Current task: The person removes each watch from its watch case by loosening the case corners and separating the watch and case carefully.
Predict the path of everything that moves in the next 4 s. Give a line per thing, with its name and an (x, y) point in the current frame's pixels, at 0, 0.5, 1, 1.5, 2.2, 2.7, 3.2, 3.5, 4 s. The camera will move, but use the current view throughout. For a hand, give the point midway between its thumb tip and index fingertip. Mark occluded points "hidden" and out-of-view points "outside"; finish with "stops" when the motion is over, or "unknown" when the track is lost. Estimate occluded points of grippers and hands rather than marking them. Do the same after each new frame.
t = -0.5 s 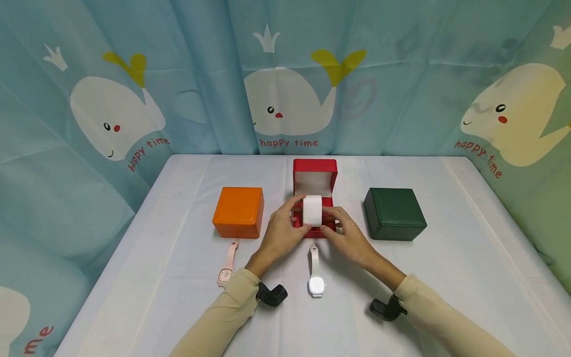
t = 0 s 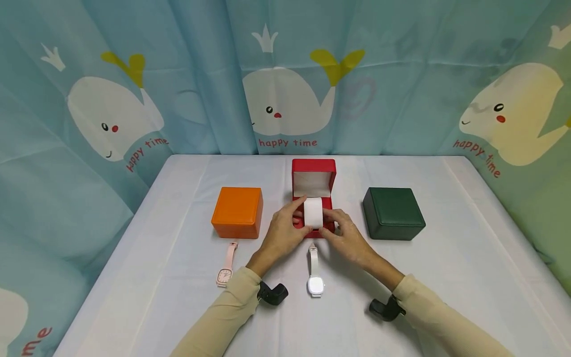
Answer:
right hand: (319, 220) (319, 221) (320, 221) (320, 221) (318, 227) (321, 221) (334, 168) (322, 159) (319, 170)

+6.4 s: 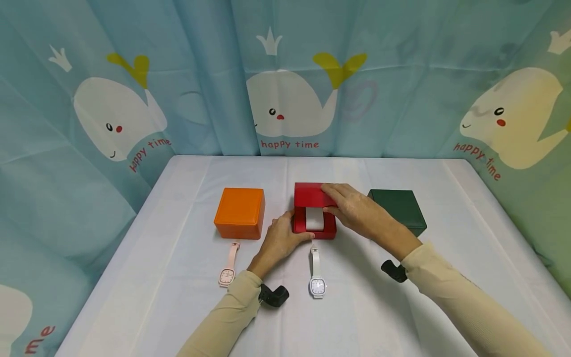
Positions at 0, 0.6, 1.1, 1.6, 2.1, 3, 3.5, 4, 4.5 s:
left hand: (305, 222) (306, 224) (306, 226) (306, 226) (306, 225) (305, 225) (305, 225) (302, 219) (320, 210)
right hand: (323, 200) (324, 209) (325, 214) (324, 220) (323, 224) (324, 227) (325, 227) (327, 229) (359, 219)

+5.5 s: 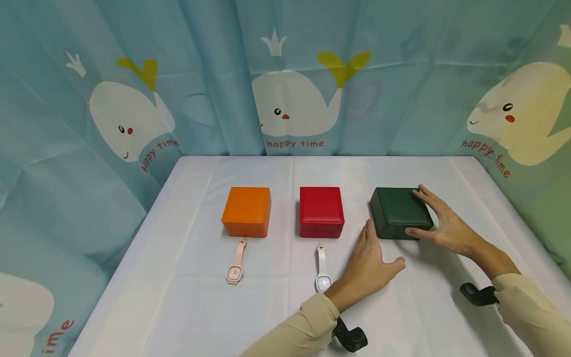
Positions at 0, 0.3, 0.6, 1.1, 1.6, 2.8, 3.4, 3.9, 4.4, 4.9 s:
green watch box: (401, 213) (401, 213) (401, 213) (400, 213) (400, 212) (400, 211) (400, 210) (400, 207) (399, 203) (399, 200)
left hand: (386, 237) (390, 242) (391, 240) (393, 243) stops
right hand: (411, 210) (410, 210) (407, 213) (405, 212) (404, 211) (407, 200) (407, 189) (407, 181) (411, 171) (408, 168)

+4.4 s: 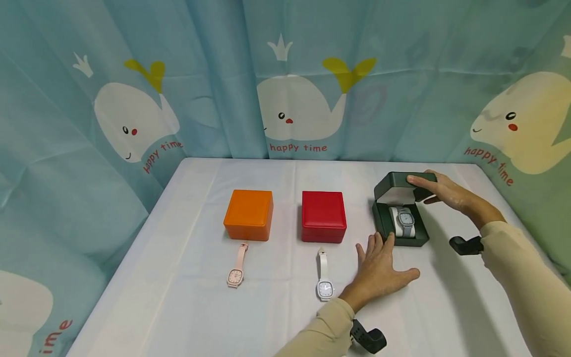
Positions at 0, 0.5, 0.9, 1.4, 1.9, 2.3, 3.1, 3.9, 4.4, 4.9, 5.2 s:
right hand: (414, 176) (411, 174) (416, 176) (422, 188) (423, 200) (414, 205) (405, 213) (405, 220) (406, 221) stops

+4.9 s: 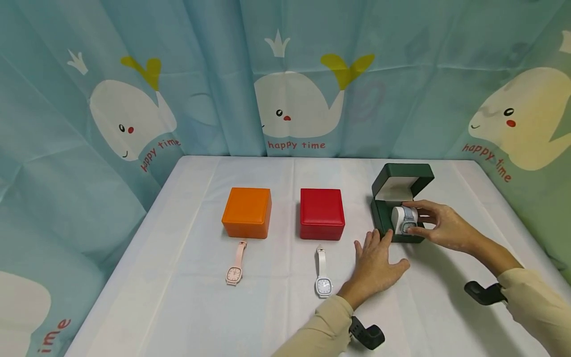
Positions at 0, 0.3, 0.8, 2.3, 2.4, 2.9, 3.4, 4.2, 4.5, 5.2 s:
white watch cushion: (403, 220) (404, 220) (404, 219) (402, 245) (402, 247) (398, 245) (394, 247) (398, 250) stops
blue-gray watch: (409, 225) (410, 225) (411, 224) (410, 243) (409, 245) (405, 242) (401, 244) (406, 247) (407, 249) (410, 250)
right hand: (405, 219) (406, 220) (408, 219) (407, 235) (407, 236) (402, 242) (396, 246) (400, 252) stops

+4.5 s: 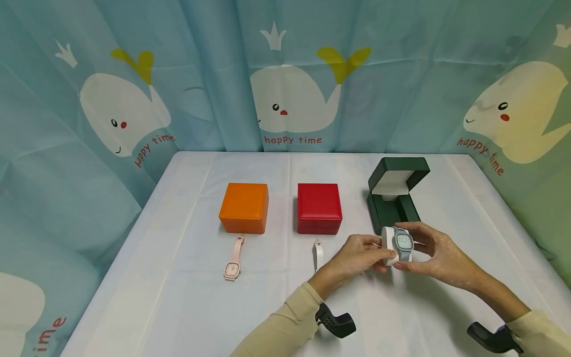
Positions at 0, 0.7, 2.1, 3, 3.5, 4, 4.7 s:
white watch cushion: (394, 245) (396, 246) (389, 248) (383, 241) (382, 241) stops
blue-gray watch: (404, 243) (407, 244) (404, 245) (407, 257) (387, 281) (398, 282) (400, 279)
left hand: (396, 254) (397, 254) (392, 242) (382, 236) (380, 236) stops
right hand: (396, 246) (396, 248) (405, 237) (408, 245) (402, 259) (408, 258) (413, 252)

